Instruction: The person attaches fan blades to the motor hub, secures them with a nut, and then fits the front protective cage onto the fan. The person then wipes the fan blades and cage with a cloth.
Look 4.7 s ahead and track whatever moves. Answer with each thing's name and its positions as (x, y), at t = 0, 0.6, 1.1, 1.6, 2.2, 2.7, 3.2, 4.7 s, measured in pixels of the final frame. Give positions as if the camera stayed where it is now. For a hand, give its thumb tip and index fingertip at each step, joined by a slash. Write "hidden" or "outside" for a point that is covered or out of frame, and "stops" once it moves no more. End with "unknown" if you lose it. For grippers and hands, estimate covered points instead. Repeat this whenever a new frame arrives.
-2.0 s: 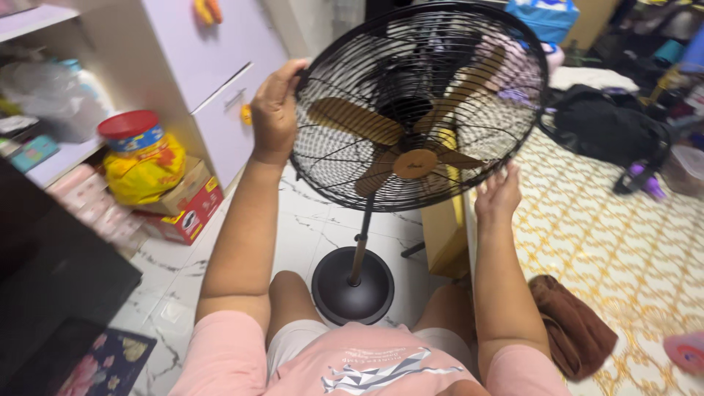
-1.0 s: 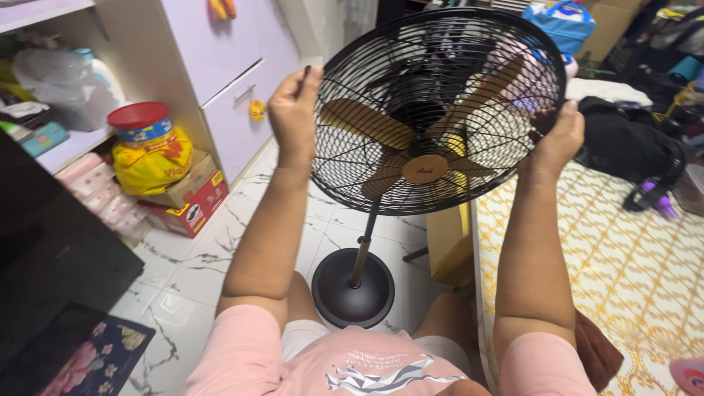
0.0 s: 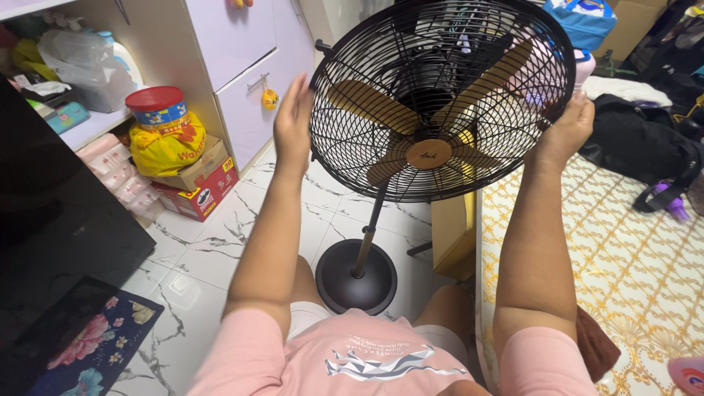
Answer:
left hand: (307, 96)/(304, 80) (308, 143)/(319, 158) (311, 149)/(315, 159) (320, 152)/(322, 159) (320, 154)/(323, 162) (323, 162)/(324, 157) (324, 164)/(322, 158) (318, 168)/(315, 155)
right hand: (586, 93)/(564, 99) (587, 91)/(564, 95) (586, 90)/(562, 95) (573, 129)/(558, 127) (495, 176)/(485, 172) (493, 171)/(485, 162) (493, 173)/(485, 163) (484, 187)/(483, 180)

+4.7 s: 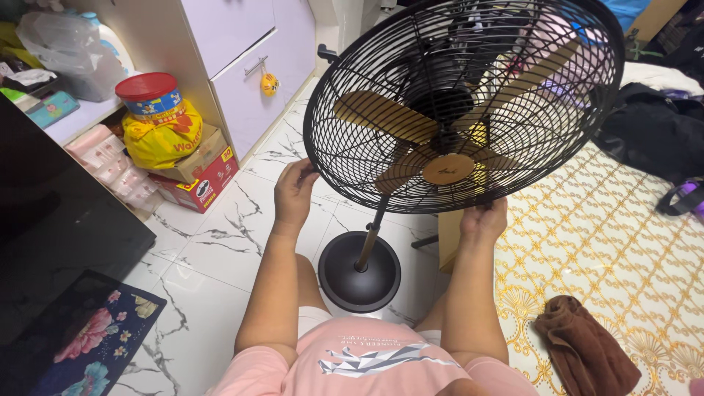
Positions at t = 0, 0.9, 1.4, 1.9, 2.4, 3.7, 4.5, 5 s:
left hand: (316, 174)/(312, 160) (314, 159)/(320, 151) (316, 154)/(323, 148) (316, 152)/(322, 145) (316, 150)/(323, 143) (322, 158)/(322, 152) (309, 113)/(321, 93) (301, 109)/(330, 106)
right hand: (496, 192)/(495, 185) (499, 196)/(492, 186) (500, 196)/(494, 187) (505, 199)/(497, 192) (506, 199)/(499, 190) (514, 199)/(509, 193) (508, 188)/(506, 181) (509, 187)/(506, 181)

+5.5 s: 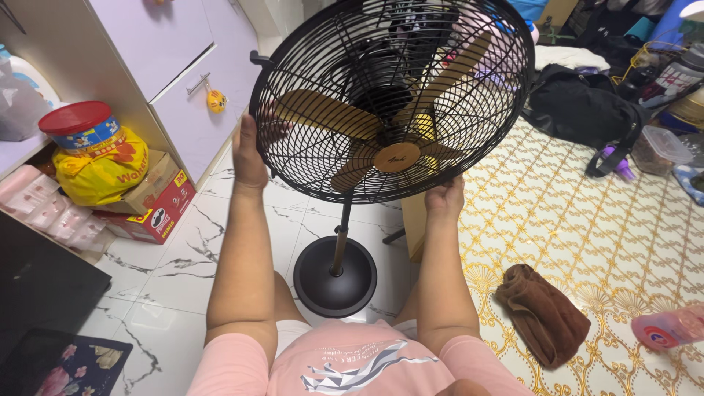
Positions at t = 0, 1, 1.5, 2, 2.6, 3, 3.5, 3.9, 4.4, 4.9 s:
left hand: (244, 115)/(272, 103) (250, 88)/(279, 99) (247, 88)/(276, 97) (251, 90)/(278, 93) (252, 71)/(256, 36) (253, 93)/(237, 61) (260, 92)/(249, 72) (298, 119)/(244, 64) (306, 123)/(253, 55) (304, 118)/(271, 69)
right hand: (460, 170)/(456, 165) (507, 146)/(503, 140) (534, 93)/(533, 71) (539, 88)/(528, 72) (498, 141)/(484, 124) (495, 146)/(474, 129) (494, 145)/(475, 132) (485, 152)/(466, 151) (477, 152)/(456, 141) (478, 163)/(460, 147)

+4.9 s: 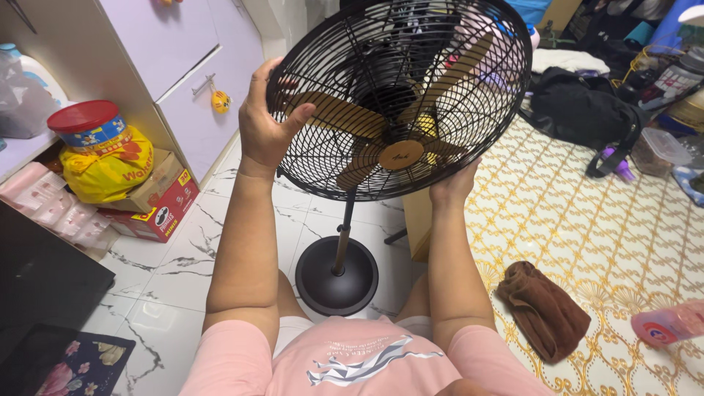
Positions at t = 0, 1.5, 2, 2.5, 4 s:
left hand: (315, 108)/(283, 61) (244, 117)/(273, 104) (253, 141)/(294, 144) (283, 152)/(298, 147) (227, 140)/(270, 122)
right hand: (479, 158)/(461, 143) (490, 142)/(467, 123) (486, 144)/(457, 129) (487, 146)/(457, 130) (512, 287)/(514, 254)

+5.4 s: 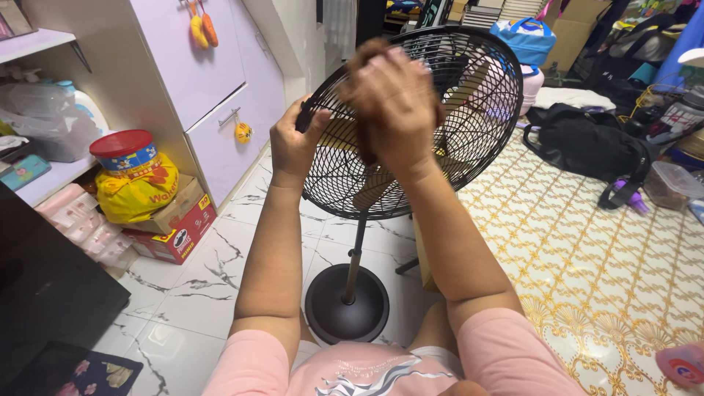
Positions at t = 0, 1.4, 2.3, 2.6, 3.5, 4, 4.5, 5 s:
brown cloth: (376, 101) (366, 104) (525, 135) (578, 215) (509, 237) (512, 222) (509, 222) (505, 222)
pink spray bottle with red trigger: (683, 364) (683, 364) (683, 364) (683, 364) outside (590, 288) (586, 290) (568, 291)
left hand: (329, 112)/(319, 97) (336, 125)/(319, 108) (340, 123)/(321, 98) (454, 213)/(432, 167) (484, 223)/(492, 217) (489, 209)/(497, 198) (487, 209)/(496, 198) (483, 207)/(493, 197)
right hand: (381, 85)/(379, 66) (327, 101)/(314, 99) (529, 119)/(538, 108) (581, 186)/(561, 191) outside (533, 260)/(551, 263) (525, 259)/(545, 258) (516, 257)/(534, 262)

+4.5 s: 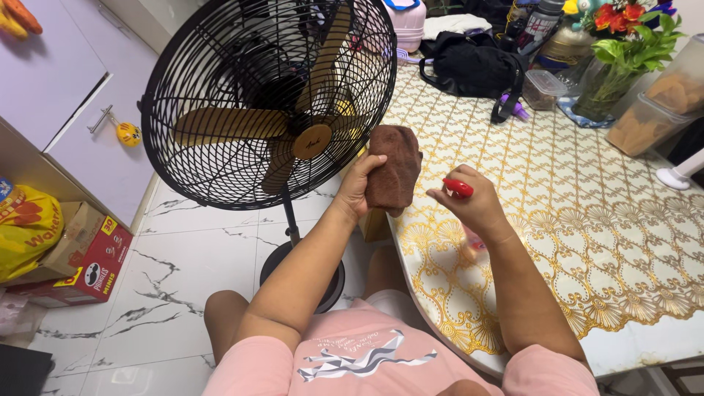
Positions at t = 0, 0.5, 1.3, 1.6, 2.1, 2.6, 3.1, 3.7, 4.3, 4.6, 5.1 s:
black standing fan with wire cage: (275, 102) (275, 102) (275, 102) (275, 102) (275, 102) (262, 92) (265, 102) (265, 103) (275, 104) stops
brown cloth: (393, 168) (390, 169) (387, 170) (382, 171) (397, 162) (321, 17) (323, 32) (363, 43) (380, 82) (376, 119) (362, 131)
pink spray bottle with red trigger: (469, 216) (456, 220) (494, 199) stops
left hand: (383, 157)/(392, 143) (379, 156)/(388, 142) (368, 154)/(380, 148) (365, 156)/(378, 146) (346, 156)/(341, 140) (224, 21)/outside (229, 55)/(186, 9) (221, 55)/(184, 14) (216, 54)/(178, 10) (145, 147)/(127, 91) (142, 170)/(180, 152)
right hand: (427, 196)/(444, 191) (420, 197)/(436, 196) (496, 154)/(510, 150) (515, 148)/(559, 120) (420, 141)/(407, 121) (308, 19)/outside (296, 9)/outside outside (403, 49)/(393, 29) (402, 97)/(390, 77) (387, 100)/(354, 101)

